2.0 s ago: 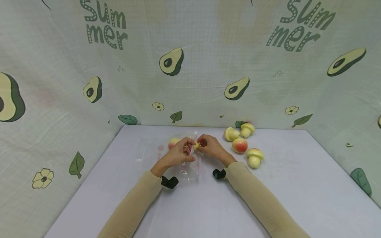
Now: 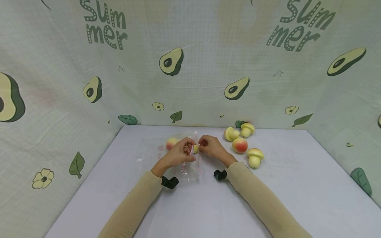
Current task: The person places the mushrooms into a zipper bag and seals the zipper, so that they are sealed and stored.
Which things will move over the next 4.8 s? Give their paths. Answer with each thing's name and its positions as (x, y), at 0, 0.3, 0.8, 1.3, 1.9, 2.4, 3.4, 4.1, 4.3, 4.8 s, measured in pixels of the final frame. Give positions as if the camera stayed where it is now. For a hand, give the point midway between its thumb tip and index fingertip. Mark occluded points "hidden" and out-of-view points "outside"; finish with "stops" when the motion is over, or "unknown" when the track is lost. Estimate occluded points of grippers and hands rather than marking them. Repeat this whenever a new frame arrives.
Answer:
yellow toy mushroom with red-tipped cap: (255, 157) (255, 157) (255, 157) (255, 157) (255, 157) (253, 157) (250, 158) (248, 158) (247, 158) (243, 158)
right hand: (200, 147) (206, 145) (219, 145) (230, 149) (245, 154) (248, 156) (251, 155) (250, 157) (248, 157) (247, 159)

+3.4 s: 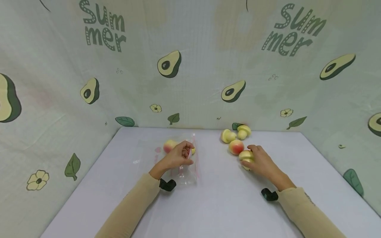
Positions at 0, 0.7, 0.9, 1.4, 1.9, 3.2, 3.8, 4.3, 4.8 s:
yellow toy mushroom with red-tipped cap: (246, 159) (245, 159) (244, 158) (240, 158) (238, 159) (220, 155) (207, 151) (203, 149) (201, 148)
right hand: (248, 156) (246, 158) (245, 158) (243, 160) (241, 162) (222, 157) (211, 153) (206, 150) (204, 149)

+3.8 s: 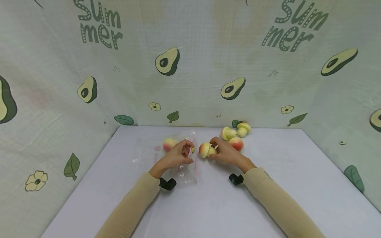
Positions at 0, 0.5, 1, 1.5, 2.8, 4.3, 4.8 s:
yellow toy mushroom with red-tipped cap: (207, 150) (202, 148) (200, 148) (198, 147) (196, 146) (193, 145) (192, 145)
right hand: (211, 152) (206, 149) (204, 148) (201, 148) (197, 148) stops

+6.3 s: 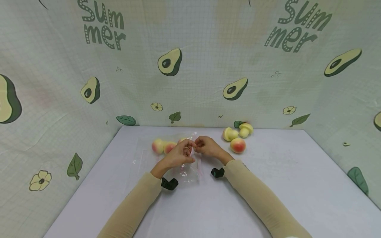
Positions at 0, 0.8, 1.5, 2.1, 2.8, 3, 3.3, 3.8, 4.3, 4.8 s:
right hand: (195, 149) (198, 150) (207, 150) (217, 150) (237, 142) (239, 141) (240, 141) (241, 142) (241, 143) (238, 146)

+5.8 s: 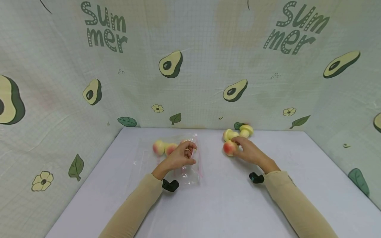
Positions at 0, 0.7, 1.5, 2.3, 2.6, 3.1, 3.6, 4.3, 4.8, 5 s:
yellow toy mushroom with red-tipped cap: (231, 148) (230, 148) (230, 149) (228, 151) (225, 152) (222, 153) (216, 155) (207, 155) (201, 157) (200, 157)
right hand: (235, 148) (234, 148) (234, 149) (231, 152) (229, 153) (226, 153) (219, 156) (210, 155) (204, 157) (204, 158)

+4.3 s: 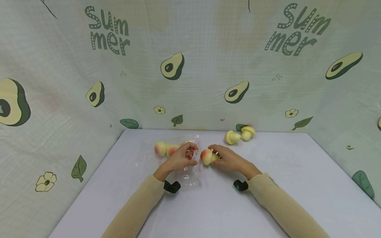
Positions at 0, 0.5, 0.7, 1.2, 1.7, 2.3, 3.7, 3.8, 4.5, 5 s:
yellow toy mushroom with red-tipped cap: (208, 157) (203, 158) (202, 159) (200, 159) (199, 159) (198, 159) (194, 161) (193, 161) (190, 164) (189, 164)
right hand: (212, 157) (206, 158) (206, 160) (204, 161) (203, 161) (205, 159) (201, 160) stops

